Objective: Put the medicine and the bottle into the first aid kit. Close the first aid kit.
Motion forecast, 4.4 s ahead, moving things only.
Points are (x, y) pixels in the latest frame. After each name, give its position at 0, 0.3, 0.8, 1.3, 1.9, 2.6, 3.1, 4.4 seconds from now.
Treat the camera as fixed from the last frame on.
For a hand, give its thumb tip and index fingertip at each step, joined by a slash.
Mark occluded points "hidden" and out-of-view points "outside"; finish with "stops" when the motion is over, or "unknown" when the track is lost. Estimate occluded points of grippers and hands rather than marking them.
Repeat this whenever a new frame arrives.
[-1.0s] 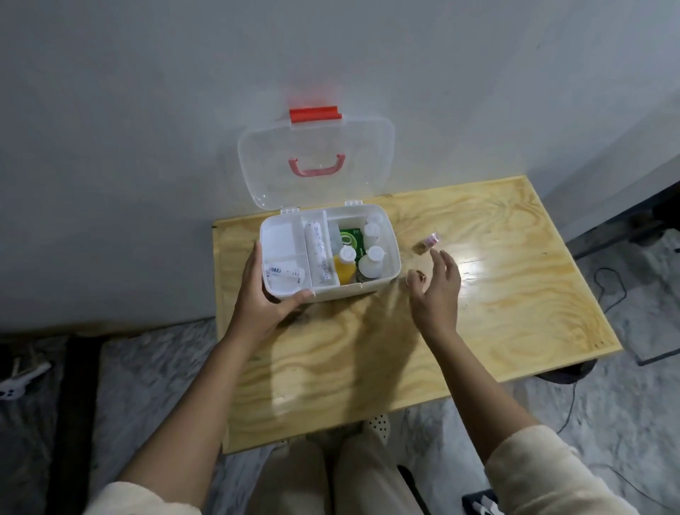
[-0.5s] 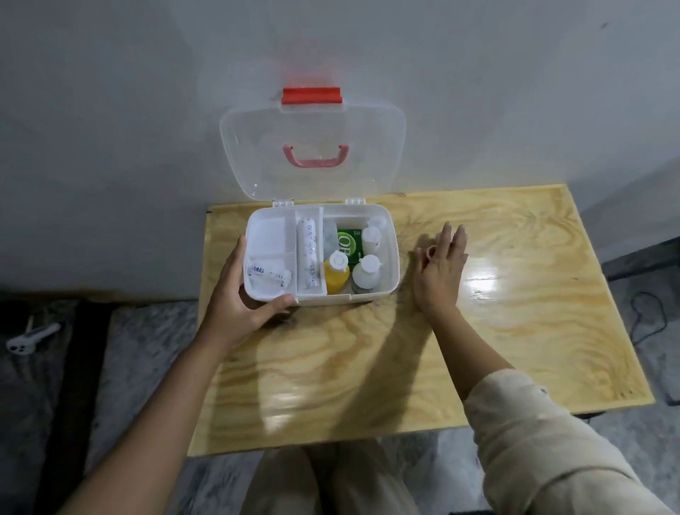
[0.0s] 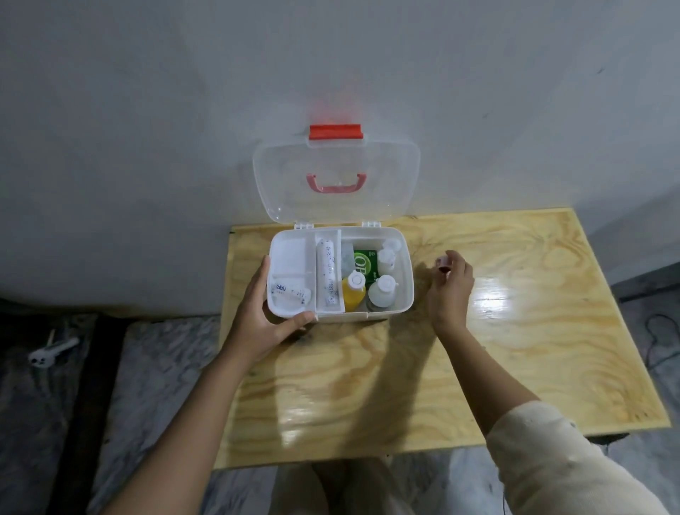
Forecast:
small red-and-white medicine container: (443, 262) (434, 215) (293, 250) (280, 256) (281, 249) stops
small red-and-white medicine container: (436, 268) (438, 229) hidden hidden hidden (297, 258) stops
left hand: (315, 314)/(269, 253) (313, 315)/(273, 251) (311, 310)/(279, 250) (312, 311)/(280, 249) (312, 312)/(272, 250) (311, 310)/(280, 252) stops
right hand: (443, 271)/(446, 251) (423, 221)/(437, 198) (288, 252)/(294, 241) (285, 246)/(294, 243) (292, 258)/(287, 252) (294, 270)/(295, 253) (295, 259)/(298, 250) (293, 262)/(300, 246)

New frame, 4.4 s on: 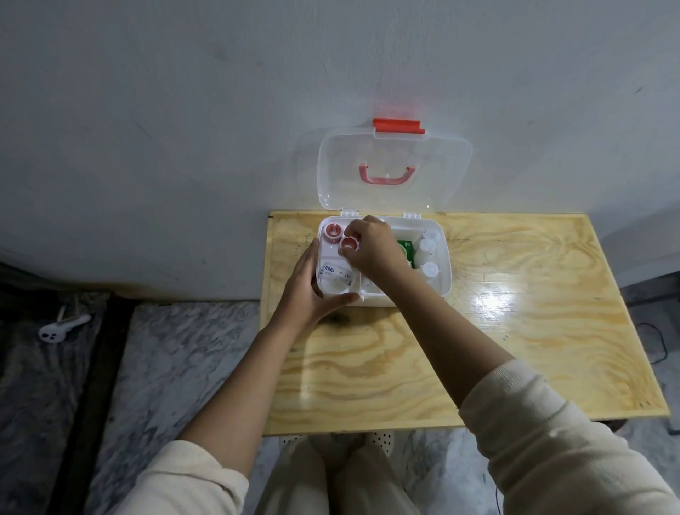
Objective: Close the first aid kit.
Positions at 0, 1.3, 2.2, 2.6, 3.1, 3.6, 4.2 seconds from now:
small red-and-white medicine container: (348, 244) (368, 239) stops
first aid kit with clear lid and red handle: (384, 259) (385, 253) (389, 253) (390, 252) (399, 244) (418, 238) (427, 225)
left hand: (363, 290)/(331, 235) (363, 293)/(334, 250) (362, 267)/(326, 235) (363, 268)/(330, 236) (376, 259)/(341, 227) (392, 254)/(356, 219) (397, 234)/(371, 204)
right hand: (341, 245)/(346, 231) (433, 261)/(440, 249) (414, 279)/(410, 272) (412, 288)/(409, 281) (403, 279)/(414, 240) (428, 273)/(447, 231) (432, 256)/(454, 218)

